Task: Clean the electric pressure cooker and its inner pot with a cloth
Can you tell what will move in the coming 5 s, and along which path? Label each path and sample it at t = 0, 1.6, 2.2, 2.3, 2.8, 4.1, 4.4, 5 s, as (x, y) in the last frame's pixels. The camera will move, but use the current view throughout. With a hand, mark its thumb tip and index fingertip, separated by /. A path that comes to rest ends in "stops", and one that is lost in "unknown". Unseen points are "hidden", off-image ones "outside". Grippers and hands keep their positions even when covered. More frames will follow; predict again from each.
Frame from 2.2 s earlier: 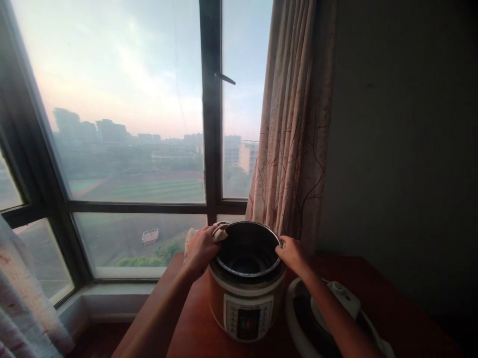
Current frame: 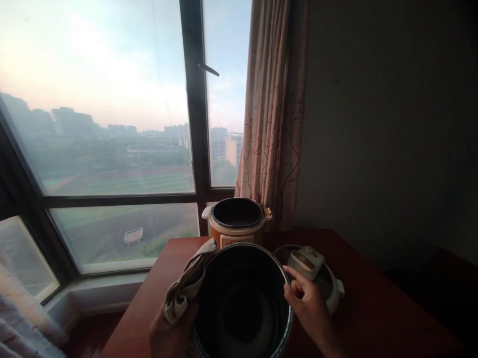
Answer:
black metal inner pot: (241, 303) (255, 300) (255, 300) (255, 300) (255, 300) (239, 295) (239, 301) (240, 317)
beige patterned cloth: (188, 281) (209, 291) (218, 293) (221, 291) (230, 297) (251, 335) (247, 342) (270, 350)
right hand: (283, 283)/(279, 266) (237, 265)/(231, 251) (247, 255)/(237, 262) (246, 256)/(234, 270) (245, 268)/(240, 275) outside (244, 357)/(237, 341) outside/(275, 354)

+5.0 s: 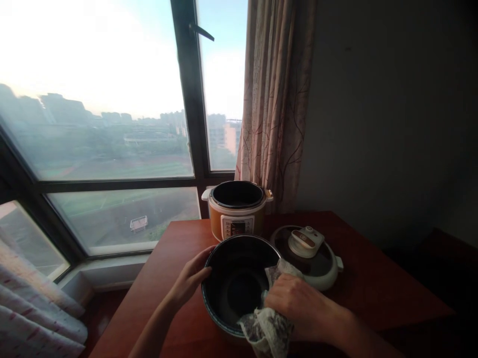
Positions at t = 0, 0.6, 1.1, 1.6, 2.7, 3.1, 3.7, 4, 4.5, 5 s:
black metal inner pot: (241, 285) (237, 281) (237, 281) (240, 295) (243, 288) (249, 293) (247, 290) (242, 287) (241, 289) (246, 290)
beige patterned cloth: (270, 316) (252, 312) (249, 314) (263, 320) (252, 318) (268, 317) (261, 313) (254, 313) (246, 316) (256, 315)
left hand: (215, 265)/(218, 247) (206, 271)/(197, 259) (213, 288)/(205, 257) (207, 284)/(214, 252) (217, 297)/(208, 272) (212, 282)/(216, 256) (210, 288)/(200, 270) (207, 305)/(194, 287) (206, 301)/(197, 278) (208, 278)/(212, 253)
right hand: (273, 327)/(275, 319) (259, 340)/(250, 318) (246, 339)/(251, 320) (268, 344)/(270, 327) (251, 332)/(253, 324) (271, 333)/(273, 323) (259, 317)/(252, 311) (251, 312)/(249, 318) (239, 315)/(237, 328) (262, 320)/(264, 328)

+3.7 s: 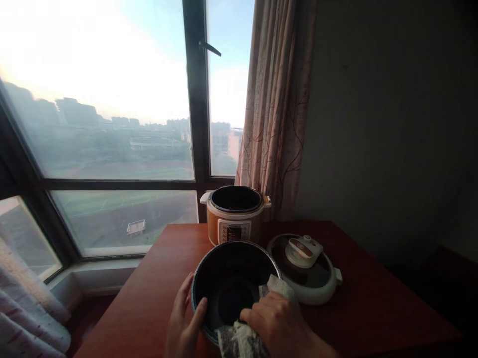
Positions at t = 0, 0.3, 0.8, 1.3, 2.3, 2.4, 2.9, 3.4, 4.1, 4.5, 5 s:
black metal inner pot: (236, 292) (230, 291) (229, 293) (235, 293) (235, 287) (234, 289) (230, 293) (231, 288) (227, 297) (231, 293) (229, 289)
beige patterned cloth: (252, 325) (245, 325) (237, 327) (247, 326) (236, 324) (237, 325) (253, 320) (248, 320) (253, 324) (248, 323) (239, 323)
left hand: (201, 294)/(193, 275) (196, 312)/(185, 293) (196, 307)/(189, 283) (199, 282)/(206, 257) (201, 305)/(191, 277) (200, 301)/(194, 273) (194, 278)/(195, 263) (208, 315)/(212, 300) (196, 287)/(199, 283) (189, 299)/(194, 292) (198, 312)/(200, 293)
right hand: (251, 329)/(244, 322) (242, 323)/(239, 330) (230, 326)/(227, 340) (253, 332)/(254, 340) (240, 319)/(237, 337) (242, 321)/(241, 337) (255, 321)/(254, 328) (250, 317)/(246, 329) (251, 325)/(251, 331) (248, 320)/(246, 333) (241, 317)/(233, 331)

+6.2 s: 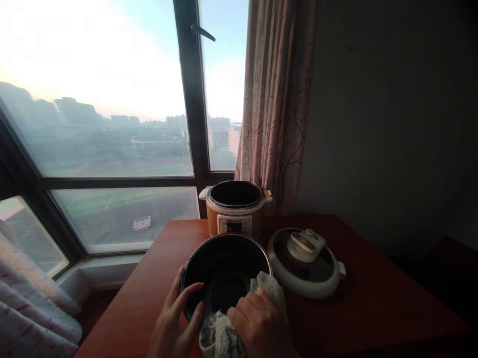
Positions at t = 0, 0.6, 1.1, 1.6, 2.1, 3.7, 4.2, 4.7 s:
black metal inner pot: (227, 285) (223, 289) (225, 285) (232, 282) (233, 290) (235, 306) (233, 286) (232, 287)
beige patterned cloth: (238, 319) (244, 318) (245, 315) (240, 320) (256, 321) (238, 265) (234, 277) (256, 291)
left hand: (199, 300)/(201, 287) (189, 291)/(197, 276) (186, 270)/(189, 266) (203, 298)/(206, 284) (201, 278)/(200, 283) unknown
right hand: (239, 312)/(231, 321) (246, 339)/(245, 323) (240, 331)/(248, 323) (242, 313)/(238, 324) (262, 336)/(263, 330) (259, 240)/(255, 239) (272, 260)/(269, 253) (275, 259)/(269, 255)

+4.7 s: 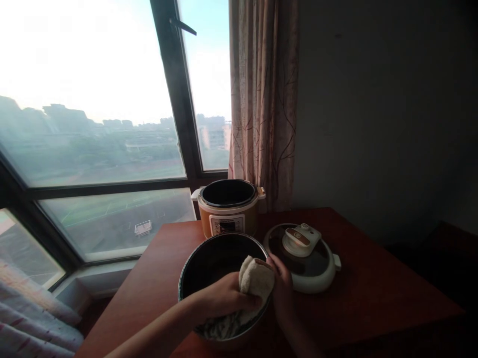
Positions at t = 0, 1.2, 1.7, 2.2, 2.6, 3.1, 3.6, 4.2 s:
black metal inner pot: (226, 288) (224, 288) (224, 289) (226, 292) (223, 300) (227, 298) (229, 298) (222, 299)
beige patterned cloth: (248, 291) (250, 291) (251, 276) (237, 323) (246, 292) (251, 283) (252, 313) (240, 276)
left hand: (259, 308)/(266, 296) (252, 295)/(258, 290) (260, 280)/(263, 270) (220, 340)/(238, 333) (255, 288)/(260, 281) (258, 297)/(268, 276) (241, 333)/(252, 324) (248, 270)/(251, 263)
right hand: (268, 256)/(263, 253) (269, 259)/(263, 256) (268, 259)/(262, 254) (263, 252)/(258, 251) (259, 250)/(254, 251) (277, 279)/(273, 275) (270, 256)/(266, 258) (271, 267)/(267, 261)

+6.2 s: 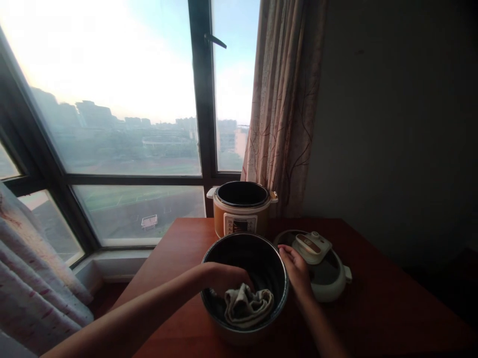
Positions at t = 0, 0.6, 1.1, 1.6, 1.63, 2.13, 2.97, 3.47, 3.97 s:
beige patterned cloth: (264, 290) (266, 290) (265, 278) (238, 310) (236, 312) (266, 285) (227, 310) (256, 261) (235, 301)
right hand: (280, 248)/(278, 247) (295, 290)/(293, 277) (290, 283)/(287, 270) (288, 267)/(290, 257) (287, 267)/(289, 257) (286, 267)/(286, 257) (285, 263)/(286, 252) (281, 267)/(281, 255) (282, 267)/(283, 256)

